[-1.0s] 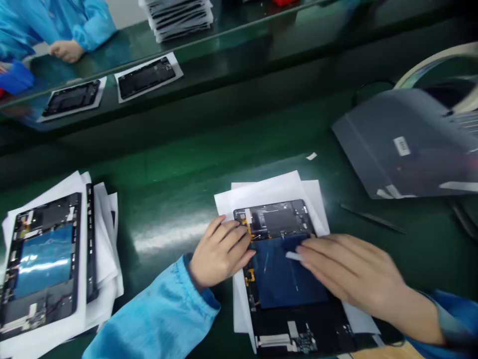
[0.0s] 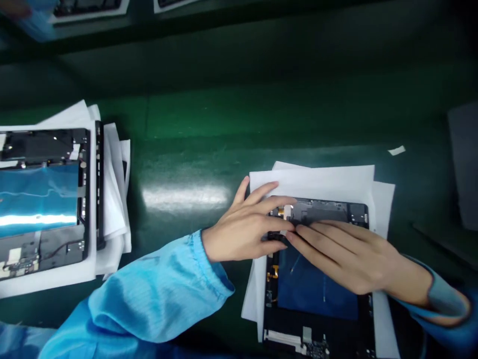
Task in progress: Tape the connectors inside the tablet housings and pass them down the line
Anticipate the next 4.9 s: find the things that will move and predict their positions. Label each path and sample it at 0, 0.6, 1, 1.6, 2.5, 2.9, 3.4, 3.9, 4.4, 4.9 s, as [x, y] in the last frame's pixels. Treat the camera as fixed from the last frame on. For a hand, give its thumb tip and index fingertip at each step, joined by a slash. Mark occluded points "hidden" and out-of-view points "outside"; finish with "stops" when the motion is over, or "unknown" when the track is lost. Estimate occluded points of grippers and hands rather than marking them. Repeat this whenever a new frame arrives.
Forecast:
short white tape strip: [284, 233] [289, 232] [288, 231] [287, 222] hidden hidden hidden hidden hidden hidden
short white tape strip: hidden hidden hidden outside [376, 274] [358, 265] [350, 263] [353, 259] [348, 257] [348, 262]
left hand: [281, 245]/[291, 234] [287, 248]/[287, 239] [280, 246]/[287, 235] [279, 236]/[293, 226] [353, 256]/[329, 240] [368, 239]/[350, 226] [346, 239]/[334, 239] [355, 249]/[344, 241] [354, 246]/[342, 239] [353, 245]/[349, 236]
right hand: [317, 252]/[295, 240] [320, 248]/[297, 242] [316, 246]/[296, 237] outside [406, 295]/[407, 280] [375, 265]/[380, 243] [364, 264]/[366, 235] [357, 255]/[349, 225] [357, 255]/[351, 229] [348, 253]/[364, 239]

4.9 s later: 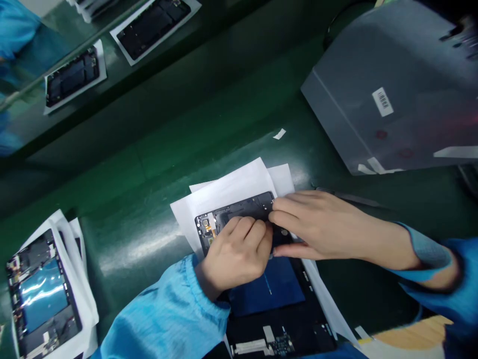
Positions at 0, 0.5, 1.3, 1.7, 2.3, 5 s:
short white tape strip: [272, 253] [287, 260] [288, 246] [287, 195] [282, 203] [58, 262]
left hand: [269, 237]/[270, 228] [268, 234]/[270, 225] [267, 234]/[270, 223] [267, 232]/[270, 223] [269, 228]/[268, 229] [218, 239]/[211, 211]
right hand: [271, 245]/[282, 225] [283, 252]/[274, 219] [281, 247]/[274, 218] [287, 219]/[279, 207] [279, 224]/[273, 218] unknown

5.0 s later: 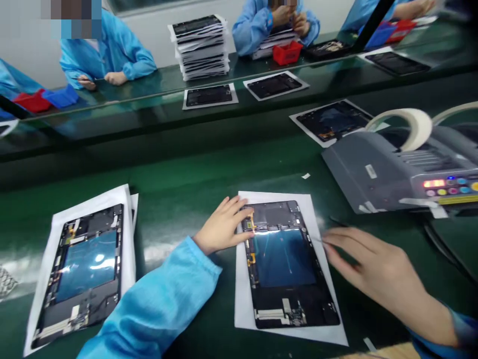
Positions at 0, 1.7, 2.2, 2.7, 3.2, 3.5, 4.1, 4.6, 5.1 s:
short white tape strip: hidden [425, 209] [425, 223] [269, 251] [262, 256] [260, 254] [263, 250] [265, 252] [264, 243]
left hand: [253, 236]/[252, 212] [248, 236]/[252, 220] [250, 240]/[250, 228] [253, 252]/[251, 239] [253, 252]/[257, 238] [255, 251]/[260, 236] [258, 252]/[259, 237] [259, 246]/[262, 235] [259, 245]/[264, 234]

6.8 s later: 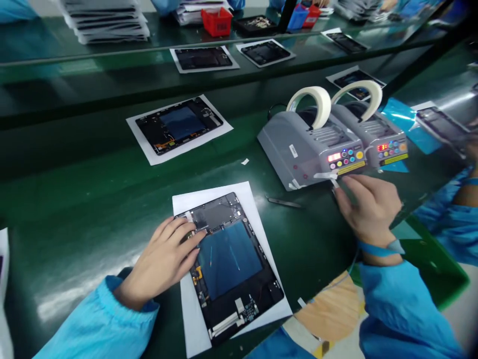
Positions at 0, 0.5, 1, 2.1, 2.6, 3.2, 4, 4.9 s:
short white tape strip: [333, 179] [244, 221] [246, 227] [241, 241] [241, 239] [237, 230] [235, 234] [225, 209]
left hand: [194, 246]/[205, 233] [231, 221]/[224, 223] [243, 208]/[240, 209] [229, 216]/[227, 220] [235, 216]/[233, 218] [236, 228]/[234, 216] stops
right hand: [342, 196]/[343, 177] [257, 221]/[252, 212] [253, 224]/[249, 213] [247, 236]/[240, 218] [246, 237]/[240, 218] [243, 226]/[236, 211] [242, 233]/[236, 209] [242, 217]/[236, 213]

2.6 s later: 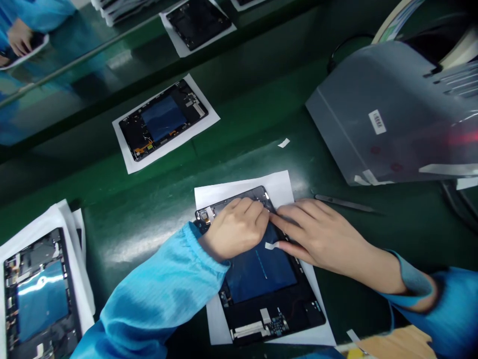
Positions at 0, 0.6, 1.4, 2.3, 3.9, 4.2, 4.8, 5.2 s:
black tablet housing on white sheet: [164, 119] [164, 119] [164, 119] [164, 119] hidden [167, 225] [205, 255] [234, 278]
short white tape strip: [270, 245] [267, 236] [266, 240] [254, 209] hidden hidden hidden hidden
left hand: [264, 215]/[262, 215] [265, 228]/[264, 213] [268, 229]/[264, 210] [266, 227]/[263, 210] outside/[24, 291] [194, 223]/[203, 212] unknown
right hand: [277, 240]/[271, 216] [274, 227]/[266, 207] [273, 234]/[266, 205] [273, 215]/[266, 210] unknown

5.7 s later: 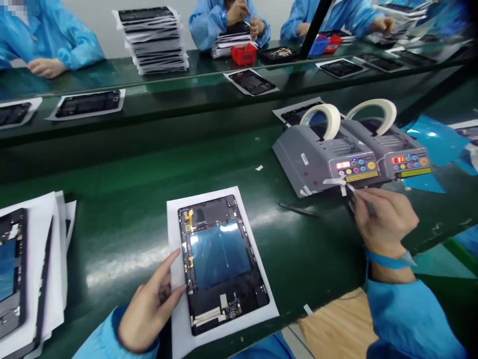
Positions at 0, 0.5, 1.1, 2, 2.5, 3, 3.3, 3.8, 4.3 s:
short white tape strip: [349, 186] [216, 245] [186, 226] stops
short white tape strip: hidden hidden hidden hidden [347, 184] [235, 265] [203, 262] [200, 259] [194, 245]
right hand: [354, 196]/[352, 195] [221, 245]/[217, 238] [191, 226]/[190, 223] [230, 238]/[219, 230] [344, 204]/[350, 186] [244, 264]/[230, 250] [208, 253]/[200, 233] [204, 251]/[196, 232] [209, 237]/[191, 246]

